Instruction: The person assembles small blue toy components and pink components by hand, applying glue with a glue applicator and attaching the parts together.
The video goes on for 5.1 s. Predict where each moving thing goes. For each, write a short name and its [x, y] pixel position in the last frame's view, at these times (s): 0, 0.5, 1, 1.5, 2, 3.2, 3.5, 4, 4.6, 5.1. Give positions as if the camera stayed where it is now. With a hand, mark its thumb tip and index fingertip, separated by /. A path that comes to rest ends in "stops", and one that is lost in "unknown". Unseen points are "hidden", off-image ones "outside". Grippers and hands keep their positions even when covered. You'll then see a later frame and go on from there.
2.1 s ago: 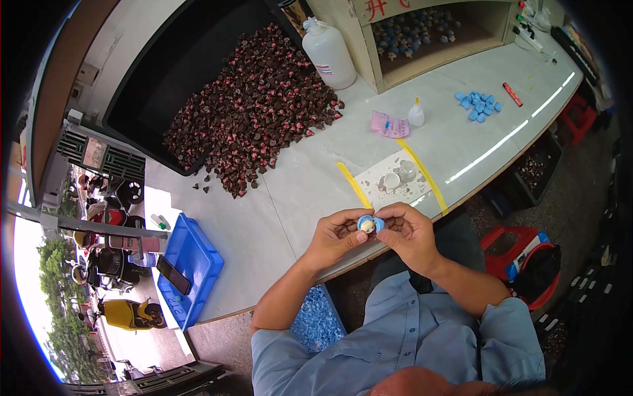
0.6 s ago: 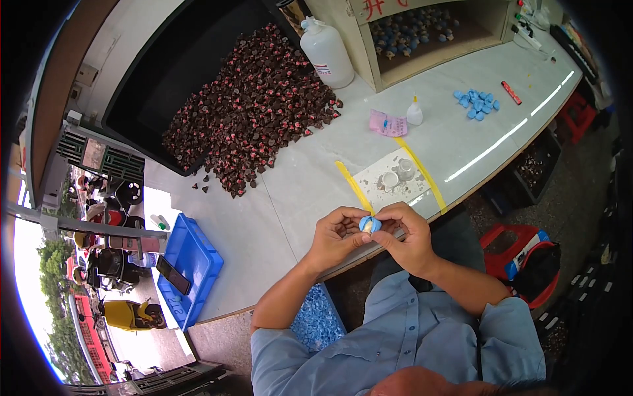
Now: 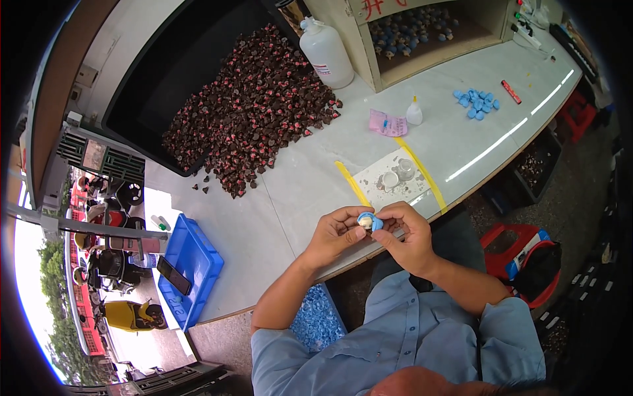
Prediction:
small toy figure with cream face and blue hair: [365, 221] [365, 220] [365, 221] [365, 224] [366, 225] [355, 215] [353, 211] [356, 209] [364, 213] [365, 212]
blue toy hair piece: [377, 224] [378, 222] [378, 224] [377, 225] [377, 225] [449, 163] [446, 159] [439, 153] stops
small glue bottle with yellow nozzle: [414, 114] [414, 114] [414, 114] [414, 114] [414, 114] [414, 114] [414, 114] [417, 112] [424, 183] [406, 212]
left hand: [364, 230]/[371, 209] [363, 227]/[371, 209] [364, 229]/[370, 211] [366, 233]/[369, 213] [368, 235]/[367, 212] [357, 223]/[361, 206] [353, 218]/[360, 202] [356, 214]/[363, 200] [363, 216]/[372, 204] [363, 214]/[369, 208]
right hand: [377, 235]/[380, 216] [378, 234]/[379, 215] [378, 232]/[380, 215] [377, 236]/[379, 217] [377, 236]/[379, 217] [447, 173]/[452, 158] [452, 158]/[456, 142] [421, 120]/[427, 107] [432, 182]/[423, 172] [403, 215]/[402, 197]

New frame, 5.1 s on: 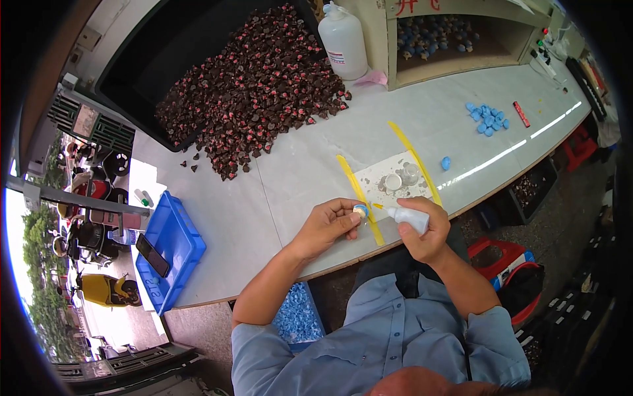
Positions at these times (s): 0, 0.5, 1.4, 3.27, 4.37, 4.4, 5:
small toy figure with cream face and blue hair: [361, 211] [361, 214] [359, 213] [357, 212] [354, 210] [354, 210] [339, 208]
small glue bottle with yellow nozzle: [409, 218] [401, 224] [397, 232] [396, 234] [394, 239] [394, 239] [463, 175]
left hand: [360, 213]/[366, 208] [361, 215]/[365, 211] [357, 214]/[363, 210] [356, 214]/[361, 210] [354, 211]/[358, 206] [354, 211]/[358, 206] [332, 204]/[349, 203]
right hand: [403, 220]/[404, 202] [394, 226]/[394, 211] [388, 232]/[392, 218] [389, 233]/[392, 218] [388, 237]/[390, 222] [387, 237]/[390, 222] [455, 178]/[467, 165]

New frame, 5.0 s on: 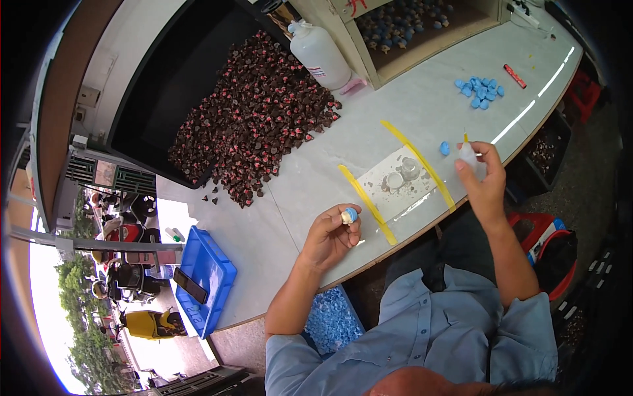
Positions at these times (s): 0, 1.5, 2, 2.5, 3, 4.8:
small toy figure with cream face and blue hair: [349, 216] [357, 228] [352, 226] [360, 213] [365, 212] [373, 212]
blue toy hair piece: [445, 148] [445, 148] [445, 148] [447, 148] [419, 198] [384, 212]
small glue bottle with yellow nozzle: [467, 157] [481, 141] stops
left hand: [340, 213]/[358, 209] [349, 227]/[368, 221] [342, 226]/[359, 218] [358, 215]/[362, 204] [366, 218]/[369, 203] [361, 209]/[372, 201]
right hand: [460, 163]/[469, 146] [402, 219]/[408, 206] [453, 179]/[454, 165] [452, 155]/[448, 131] [423, 207]/[416, 190] [388, 221]/[386, 203]

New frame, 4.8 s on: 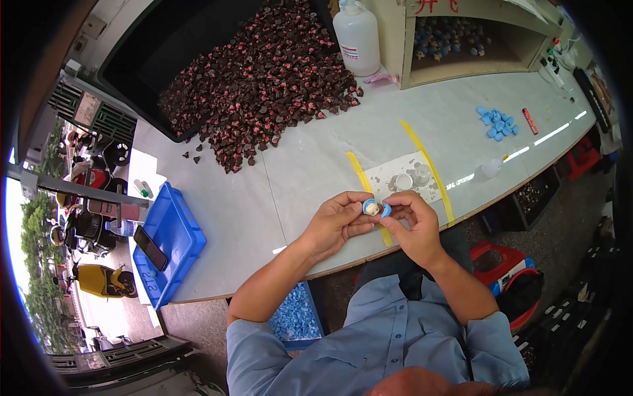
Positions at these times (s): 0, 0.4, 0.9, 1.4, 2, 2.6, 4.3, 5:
small toy figure with cream face and blue hair: [371, 208] [374, 209] [374, 210] [374, 210] [372, 212] [374, 218] [379, 227] [376, 231]
blue toy hair piece: [386, 210] [387, 210] [379, 210] [378, 210] [374, 211] [377, 216] [383, 224] [381, 228]
left hand: [360, 202]/[371, 196] [362, 202]/[370, 194] [364, 204]/[370, 194] [368, 207]/[372, 200] [369, 211]/[370, 204] [372, 223]/[375, 204] [376, 234]/[375, 220] [375, 237]/[375, 221]
right hand: [384, 220]/[388, 201] [386, 221]/[390, 202] [382, 219]/[384, 201] [384, 218]/[385, 202] [381, 216]/[382, 207] [383, 226]/[382, 206] [384, 231]/[387, 220] [381, 237]/[388, 225]

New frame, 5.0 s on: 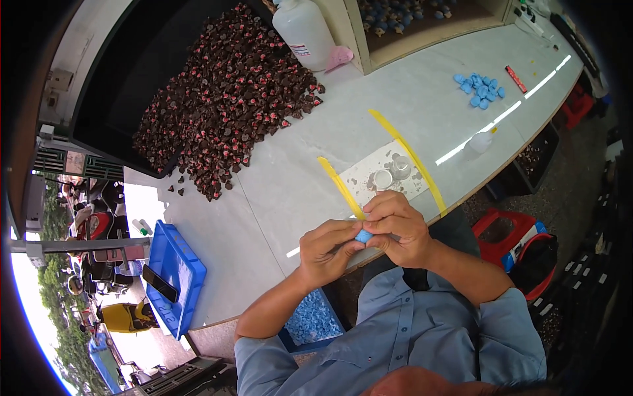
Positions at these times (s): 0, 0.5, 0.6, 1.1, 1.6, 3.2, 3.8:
small toy figure with cream face and blue hair: [362, 237] [367, 238] [367, 239] [367, 240] [365, 240] [363, 231] [372, 227]
blue toy hair piece: [364, 236] [369, 237] [368, 238] [368, 239] [366, 239] [364, 229] [373, 224]
left hand: [363, 242]/[360, 226] [367, 243]/[365, 227] [368, 244]/[365, 228] [367, 245]/[364, 230] [366, 245]/[362, 230] [365, 239]/[359, 222] [365, 228]/[368, 211]
right hand: [367, 242]/[372, 229] [371, 244]/[376, 232] [371, 244]/[377, 233] [372, 245]/[376, 234] [370, 245]/[375, 235] [370, 236]/[369, 220] [380, 219]/[373, 214]

